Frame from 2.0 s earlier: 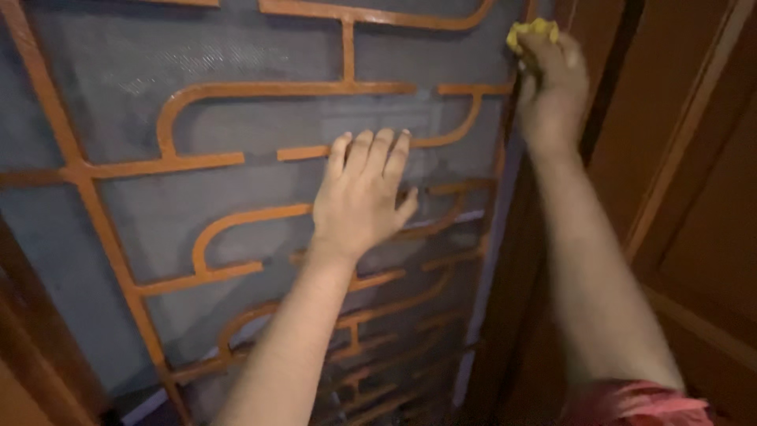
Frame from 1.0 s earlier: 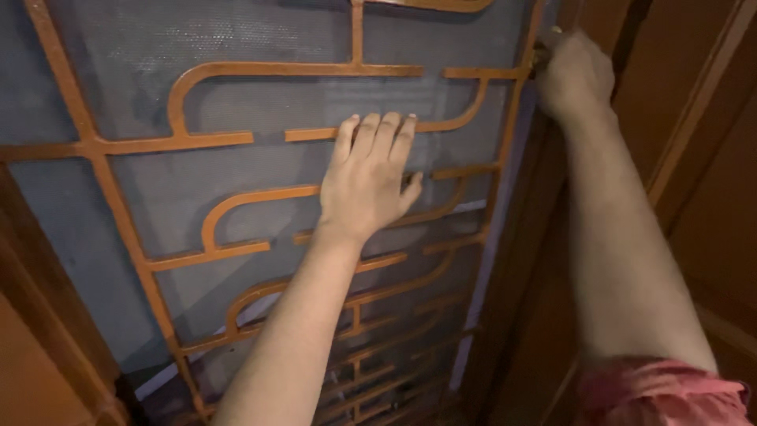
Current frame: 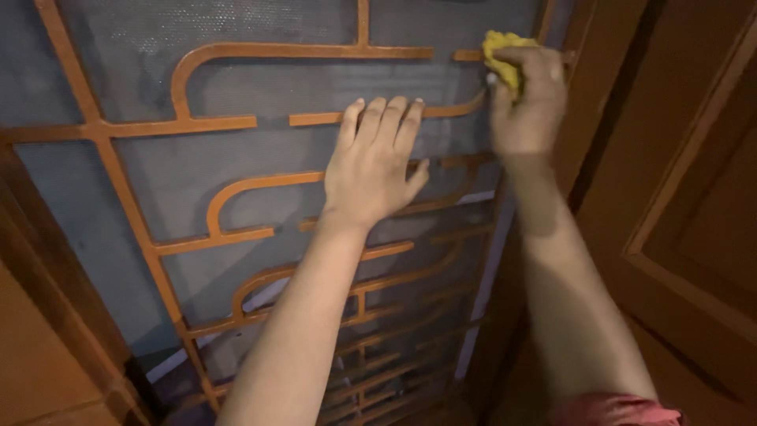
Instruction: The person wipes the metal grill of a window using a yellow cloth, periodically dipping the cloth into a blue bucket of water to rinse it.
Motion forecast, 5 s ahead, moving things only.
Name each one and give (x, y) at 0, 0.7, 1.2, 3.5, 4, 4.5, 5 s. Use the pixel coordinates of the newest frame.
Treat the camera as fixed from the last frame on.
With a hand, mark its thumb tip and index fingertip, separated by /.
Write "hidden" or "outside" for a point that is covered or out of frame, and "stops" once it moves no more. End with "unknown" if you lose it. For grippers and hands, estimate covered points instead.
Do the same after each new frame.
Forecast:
yellow cloth: (506, 59) (541, 113) (429, 103) hidden hidden (366, 167) (235, 277)
left hand: (422, 163)/(415, 100) (424, 163)/(417, 98) (317, 169)/(308, 127) (301, 201)/(291, 192) (304, 202)/(297, 195) (300, 198)/(291, 184) (245, 275)/(242, 249)
right hand: (492, 75)/(491, 53) (528, 124)/(544, 105) (425, 121)/(417, 95) (420, 142)/(426, 147) unknown

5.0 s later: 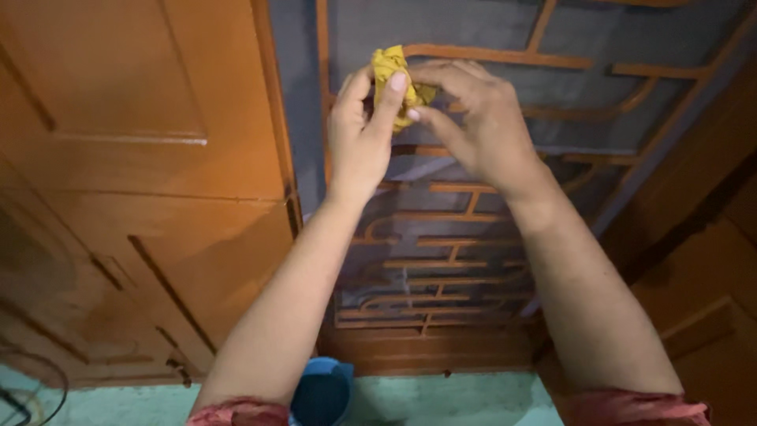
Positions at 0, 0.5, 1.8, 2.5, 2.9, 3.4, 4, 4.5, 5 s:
yellow cloth: (396, 85) (341, 316) (370, 349) (372, 356) (388, 348) (395, 345) (403, 340) (395, 332) (403, 344)
small blue bucket: (319, 393) (319, 393) (389, 361) stops
left hand: (406, 85)/(399, 66) (320, 318)/(305, 316) (366, 361)/(357, 351) (365, 353)/(368, 334) (362, 349)/(373, 336) (362, 348)/(373, 339) (386, 351)/(387, 330) (401, 320)/(401, 306) (391, 349)/(386, 344)
right hand: (408, 110)/(411, 79) (379, 306)/(380, 301) (400, 375)/(401, 373) (392, 361)/(392, 357) (403, 342)/(401, 340) (390, 361)/(391, 362) (433, 334)/(429, 326) (422, 328)/(385, 336) (390, 349)/(392, 336)

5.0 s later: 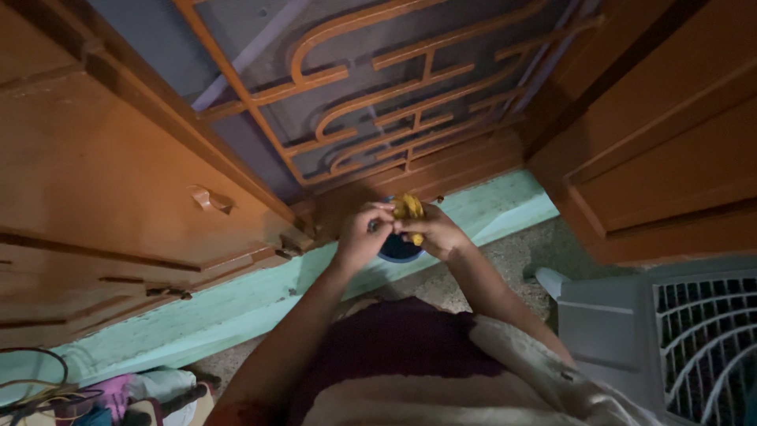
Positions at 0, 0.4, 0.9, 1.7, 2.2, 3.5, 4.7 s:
yellow cloth: (409, 215) (395, 215) (394, 217) (400, 218) hidden (404, 188) (355, 198)
left hand: (398, 225)/(391, 221) (402, 218)/(396, 201) (394, 209)/(389, 208) (410, 224)/(407, 193) (399, 202)/(389, 207) (388, 199)/(380, 180) (325, 162)/(326, 146)
right hand: (398, 224)/(395, 211) (383, 244)/(384, 229) (385, 236)/(384, 220) (392, 245)/(389, 222) (387, 229)/(391, 221) (429, 188)/(419, 185) (360, 252)/(349, 211)

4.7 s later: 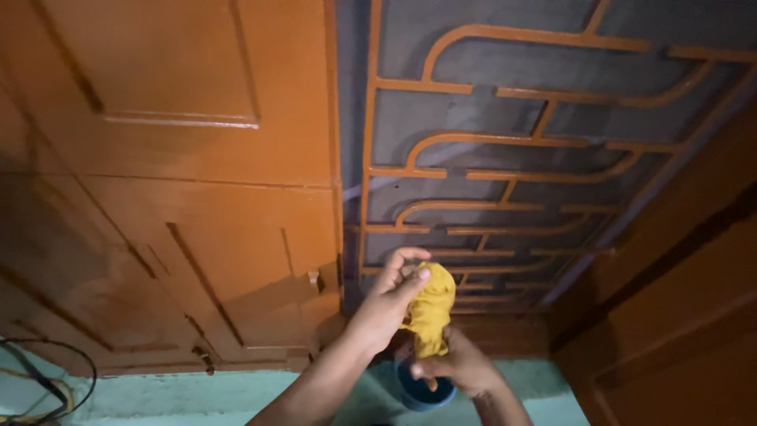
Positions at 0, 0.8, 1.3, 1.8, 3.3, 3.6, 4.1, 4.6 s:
yellow cloth: (431, 308) (474, 117) (400, 45) (400, 66) hidden outside outside (427, 6)
left hand: (422, 274)/(424, 263) (417, 127)/(394, 81) (391, 107)/(379, 84) (388, 110)/(384, 87) (383, 115)/(385, 99) (382, 115)/(383, 94) (384, 111)/(380, 90) (384, 113)/(377, 89)
right hand: (421, 354)/(416, 318) (468, 134)/(484, 89) (409, 66)/(394, 26) (398, 75)/(382, 44) (386, 75)/(388, 55) (390, 17)/outside (398, 4)/outside outside

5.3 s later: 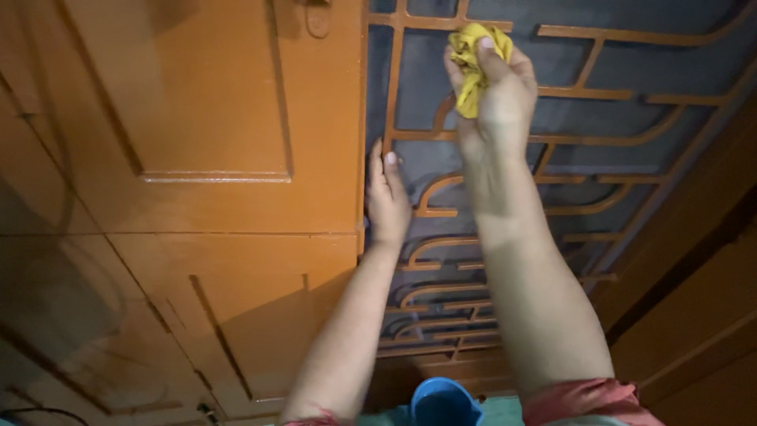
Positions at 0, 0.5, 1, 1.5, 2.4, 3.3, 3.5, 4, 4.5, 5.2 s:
yellow cloth: (478, 62) (495, 56) (406, 127) (410, 128) (439, 186) (460, 138) (465, 145) (461, 152) (501, 160) (469, 144)
left hand: (391, 157)/(381, 138) (391, 156)/(384, 137) (391, 159)/(387, 138) (392, 160)/(386, 139) (432, 214)/(417, 183) (463, 156)/(458, 130) (448, 162)/(463, 137) (452, 168)/(464, 128) (489, 167)/(502, 132) (469, 161)/(470, 138)
right hand: (487, 39)/(489, 36) (502, 38)/(497, 30) (414, 143)/(414, 120) (417, 150)/(412, 126) (433, 201)/(451, 187) (477, 168)/(485, 146) (484, 163)/(491, 145) stops

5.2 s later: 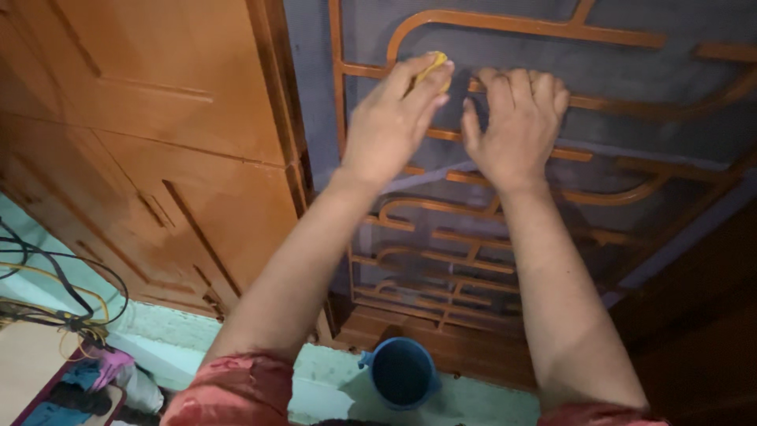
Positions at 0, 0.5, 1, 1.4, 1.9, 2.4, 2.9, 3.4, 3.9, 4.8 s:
yellow cloth: (436, 71) (413, 69) (431, 67) (433, 69) (431, 82) (397, 86) (401, 70) (418, 41) (417, 48) (423, 63)
left hand: (435, 95)/(438, 64) (417, 90)/(424, 64) (425, 79)/(434, 56) (435, 88)/(439, 70) (426, 106)/(433, 95) (398, 101)/(404, 81) (398, 82)/(408, 63) (411, 67)/(422, 41) (410, 73)/(422, 52) (420, 72)/(436, 53)
right hand: (471, 106)/(482, 83) (470, 107)/(483, 83) (467, 109)/(482, 84) (469, 107)/(484, 86) (467, 112)/(484, 84) (471, 108)/(488, 87) (470, 107)/(491, 86) stops

